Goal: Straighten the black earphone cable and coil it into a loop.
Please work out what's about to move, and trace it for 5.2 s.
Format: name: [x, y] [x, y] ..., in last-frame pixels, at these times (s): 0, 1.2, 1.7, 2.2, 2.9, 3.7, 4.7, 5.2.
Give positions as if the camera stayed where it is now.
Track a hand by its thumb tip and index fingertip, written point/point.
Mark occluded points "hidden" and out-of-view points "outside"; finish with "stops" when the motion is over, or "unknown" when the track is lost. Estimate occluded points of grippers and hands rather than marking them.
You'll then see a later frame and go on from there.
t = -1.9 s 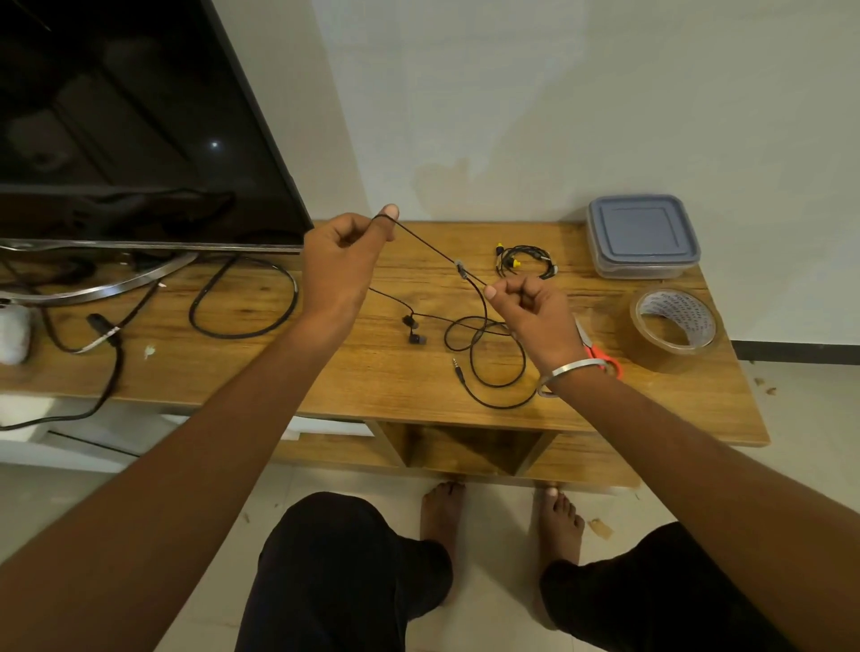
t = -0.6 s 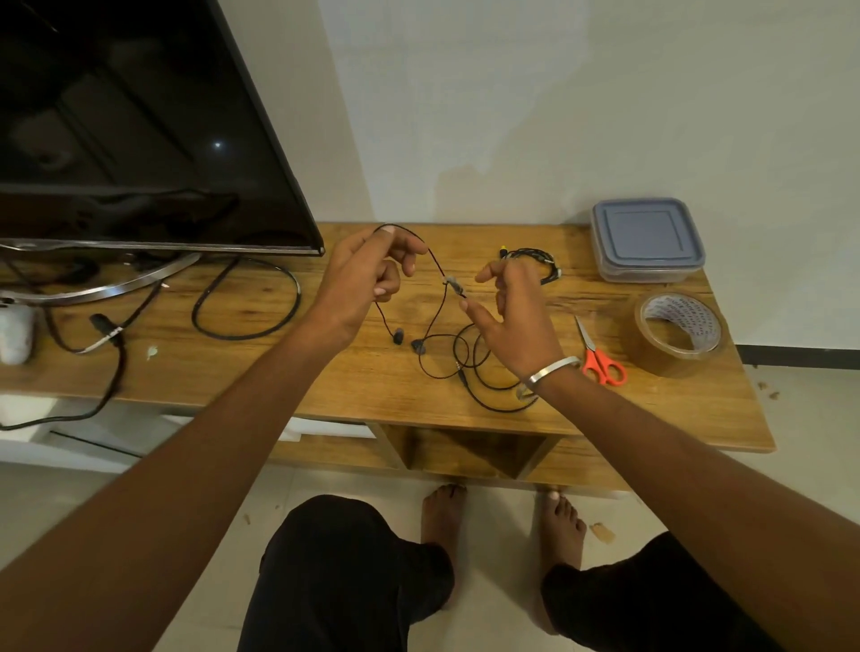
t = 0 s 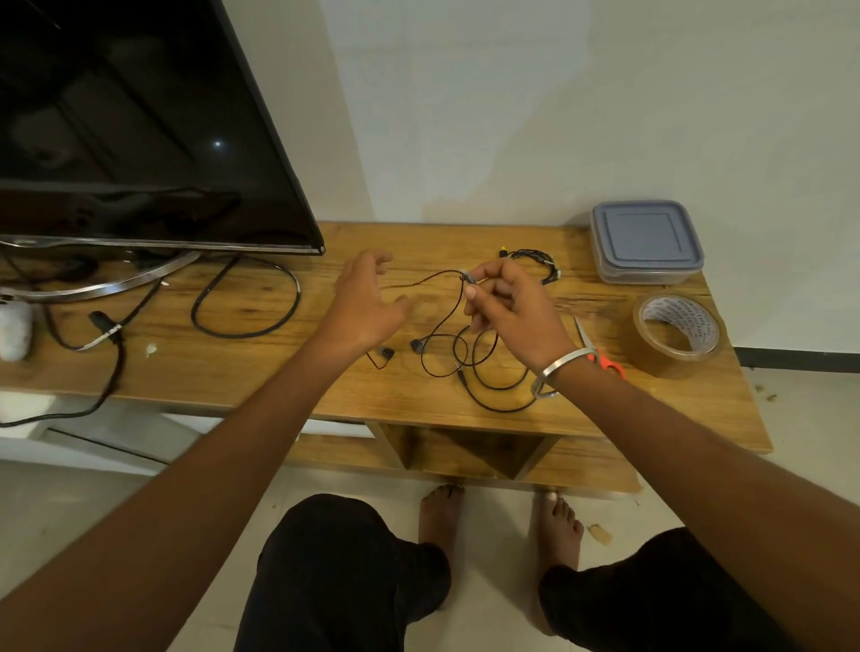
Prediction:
black earphone cable: [457, 336] [471, 336] [473, 337] [476, 340] [481, 334] [480, 334] [475, 339] [470, 341]
left hand: [410, 299]/[395, 256] [458, 281]/[468, 281] [448, 290]/[454, 313] [451, 297]/[457, 317] [442, 297]/[450, 318] [442, 303]/[446, 326] [456, 327]/[454, 359] [464, 311]/[473, 332]
right hand: [469, 288]/[471, 282] [470, 289]/[475, 282] [488, 289]/[490, 280] [461, 331]/[470, 270] [511, 294]/[498, 294] [513, 275]/[500, 280] [487, 291]/[473, 298] [493, 301]/[478, 309]

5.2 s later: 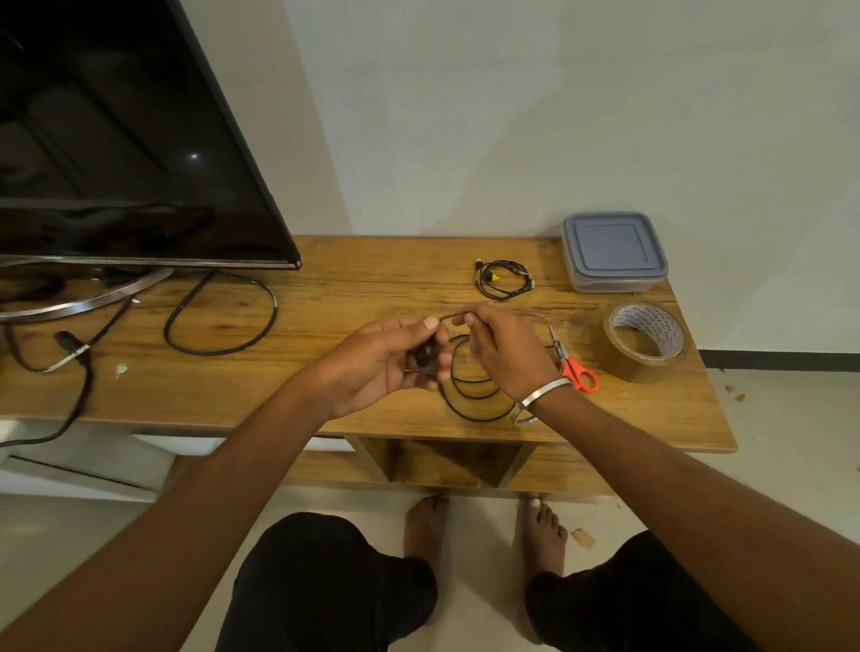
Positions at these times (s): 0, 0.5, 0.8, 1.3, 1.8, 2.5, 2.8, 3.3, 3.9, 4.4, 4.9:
black earphone cable: [446, 352] [428, 340] [434, 347] [444, 360] [445, 379] [418, 334] [416, 325] [422, 347] [438, 376] [430, 341] [415, 349]
left hand: [438, 324]/[448, 344] [414, 288]/[434, 296] [416, 307]/[432, 317] [425, 339]/[437, 345] [446, 364]/[448, 389] [396, 290]/[423, 298] [392, 280]/[423, 282] [427, 330]/[442, 335] [440, 367]/[442, 388] [418, 314]/[436, 328] [417, 324]/[435, 334]
right hand: [469, 312]/[454, 320] [426, 356]/[416, 374] [421, 369]/[412, 382] [438, 331]/[438, 341] [440, 336]/[442, 342] [444, 339]/[431, 359] [434, 353]/[419, 367] [433, 360]/[422, 374] [447, 337]/[449, 337] [452, 353]/[433, 353] [434, 376]/[425, 389]

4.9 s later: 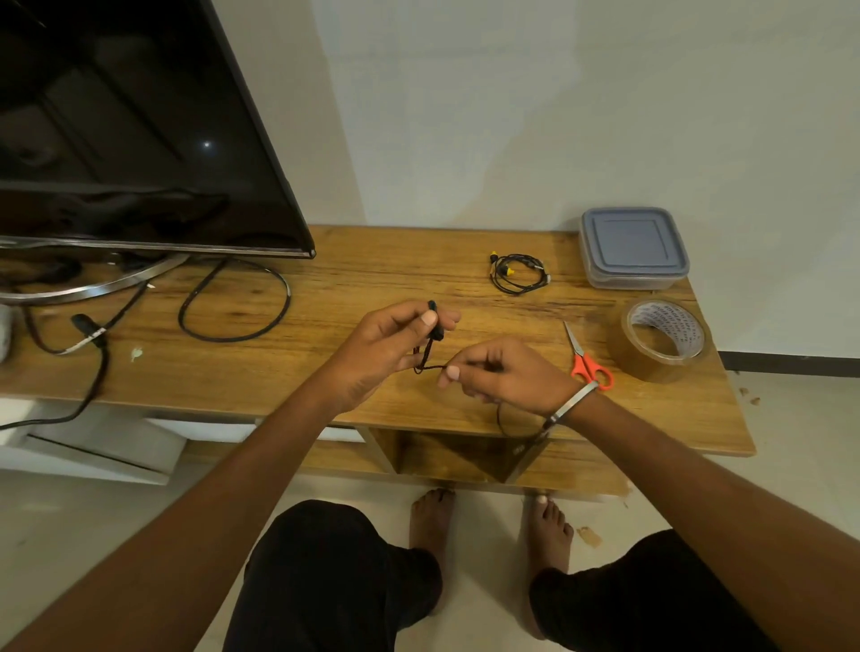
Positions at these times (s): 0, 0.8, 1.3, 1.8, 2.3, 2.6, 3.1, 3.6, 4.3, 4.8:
black earphone cable: [430, 341] [457, 355] [456, 350] [439, 330] [433, 344] [437, 360] [446, 348] [437, 312] [423, 313] [412, 314]
left hand: [433, 316]/[450, 326] [456, 330]/[470, 345] [453, 321]/[469, 335] [442, 302]/[459, 315] [444, 324]/[458, 337] [451, 332]/[458, 354] [446, 317]/[453, 340] [427, 284]/[446, 300] [404, 277]/[425, 280] [397, 275]/[414, 278]
right hand: [448, 369]/[438, 382] [462, 299]/[464, 305] [470, 351]/[449, 351] [450, 359]/[439, 378] [464, 318]/[451, 338] [466, 310]/[463, 323] [474, 313]/[465, 320] [452, 344]/[436, 351] [433, 353]/[448, 317] [424, 366]/[414, 350]

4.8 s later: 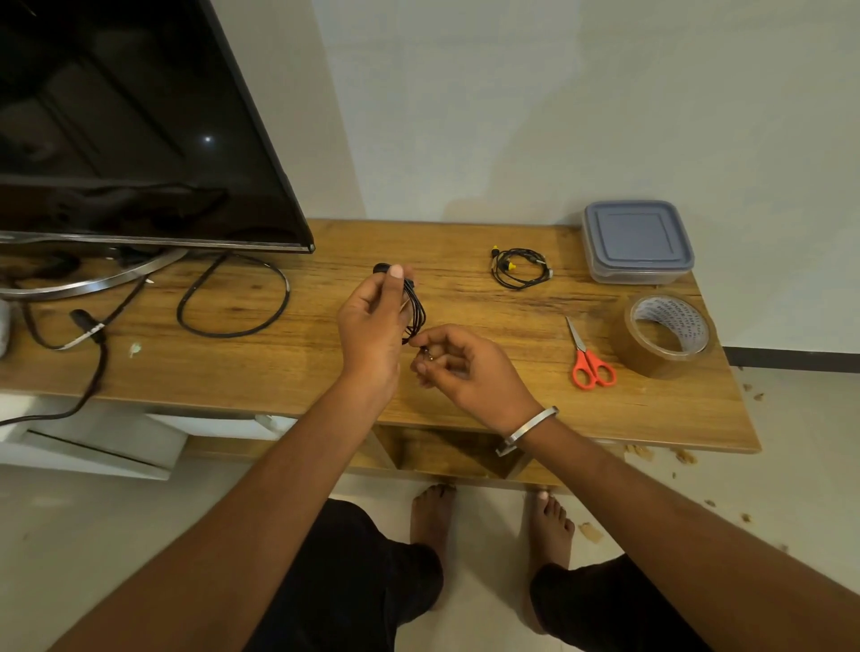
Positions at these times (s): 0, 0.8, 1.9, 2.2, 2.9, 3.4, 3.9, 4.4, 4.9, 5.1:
black earphone cable: [411, 309] [435, 301] [432, 321] [430, 327] [427, 318] [423, 319] [415, 332] [402, 318] [400, 312] [399, 308]
left hand: [397, 270]/[414, 272] [423, 276]/[439, 272] [416, 305]/[442, 304] [405, 316]/[436, 313] [411, 326]/[423, 332] [408, 322]/[415, 329] [403, 317]/[411, 323] [400, 298]/[404, 315] [385, 285]/[396, 300] [382, 279]/[394, 292]
right hand: [424, 362]/[414, 346] [422, 339]/[429, 335] [441, 331]/[438, 323] [434, 342]/[440, 327] [464, 341]/[452, 327] [440, 324]/[440, 316] [422, 342]/[428, 315] [420, 320]/[409, 308] [421, 312]/[411, 301] [415, 326]/[410, 305]

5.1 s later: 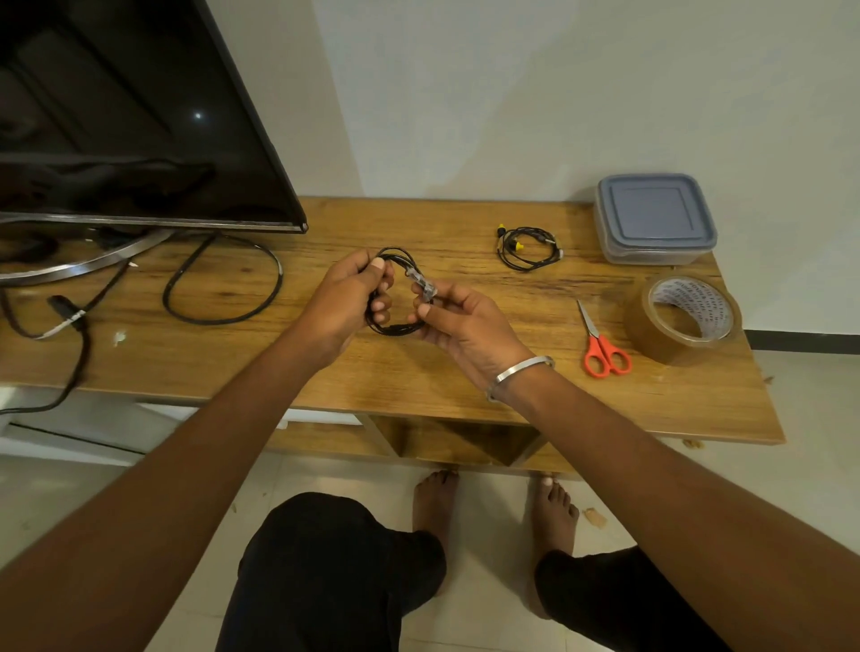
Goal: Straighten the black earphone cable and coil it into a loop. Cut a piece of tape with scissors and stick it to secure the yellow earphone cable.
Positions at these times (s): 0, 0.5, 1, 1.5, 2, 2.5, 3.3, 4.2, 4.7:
black earphone cable: [399, 292] [415, 290] [419, 273] [424, 271] [434, 269] [420, 272] stops
brown tape roll: [681, 316] [681, 316] [681, 316] [681, 316] [681, 316] [675, 305] [680, 307] [558, 319] [565, 333]
left hand: [381, 261]/[394, 275] [383, 266]/[398, 279] [396, 259]/[401, 252] [403, 252]/[396, 246] [432, 276]/[422, 257] [565, 314]/[582, 284] [631, 296]/[639, 287] [532, 278]/[538, 278] [545, 275]/[552, 276]
right hand: [417, 312]/[411, 289] [443, 289]/[441, 266] [445, 260]/[442, 254] [435, 256]/[444, 235] [488, 283]/[485, 255] [636, 306]/[662, 283] [655, 311]/[669, 276] [561, 300]/[576, 262] [557, 273]/[555, 273]

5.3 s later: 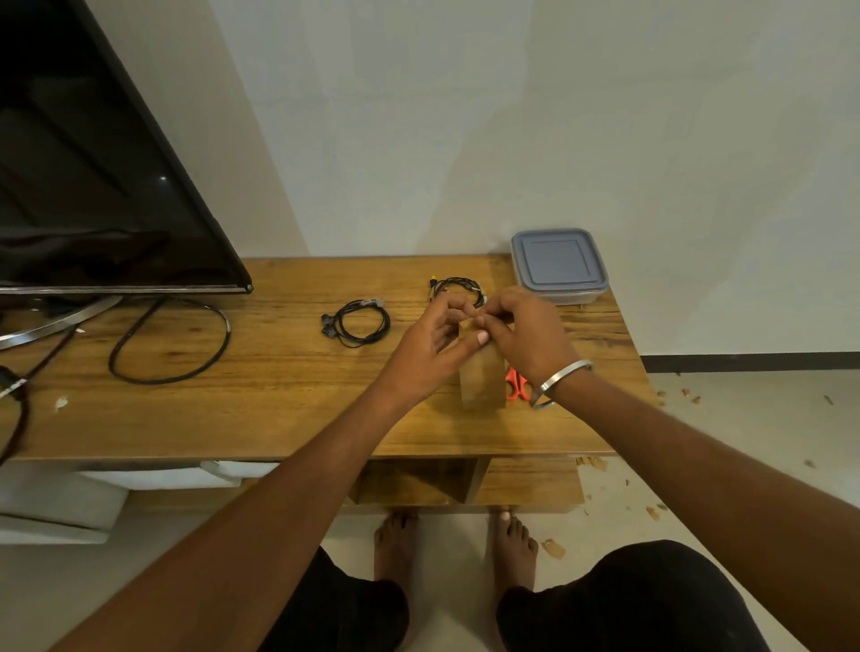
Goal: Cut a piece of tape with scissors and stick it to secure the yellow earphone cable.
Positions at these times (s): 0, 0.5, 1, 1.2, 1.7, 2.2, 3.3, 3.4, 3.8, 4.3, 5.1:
brown tape roll: [482, 370] [473, 382] [471, 385] [470, 385] [466, 390] [466, 386] [469, 379] [469, 380] [468, 378] [463, 381] [461, 389]
orange-handled scissors: [517, 382] [517, 382] [517, 382] [517, 382] [517, 382] [509, 374] [506, 365] [505, 365] [505, 368] [529, 363] [524, 358]
left hand: [485, 337]/[475, 316] [502, 364]/[504, 344] [500, 358]/[498, 336] [499, 361]/[497, 335] [487, 368]/[491, 330] [493, 367]/[493, 324] [486, 352]/[485, 313] [487, 351]/[486, 312] [490, 347]/[490, 309] [469, 328]/[488, 312] [479, 344]/[500, 320]
right hand: [482, 315]/[482, 319] [492, 318]/[492, 324] [483, 315]/[486, 319] [483, 316]/[481, 318] [493, 306]/[498, 301] [514, 366]/[549, 360] [497, 366]/[526, 368] [498, 369]/[526, 371] [502, 369]/[527, 378] [525, 386]/[531, 394] [533, 380]/[541, 386]

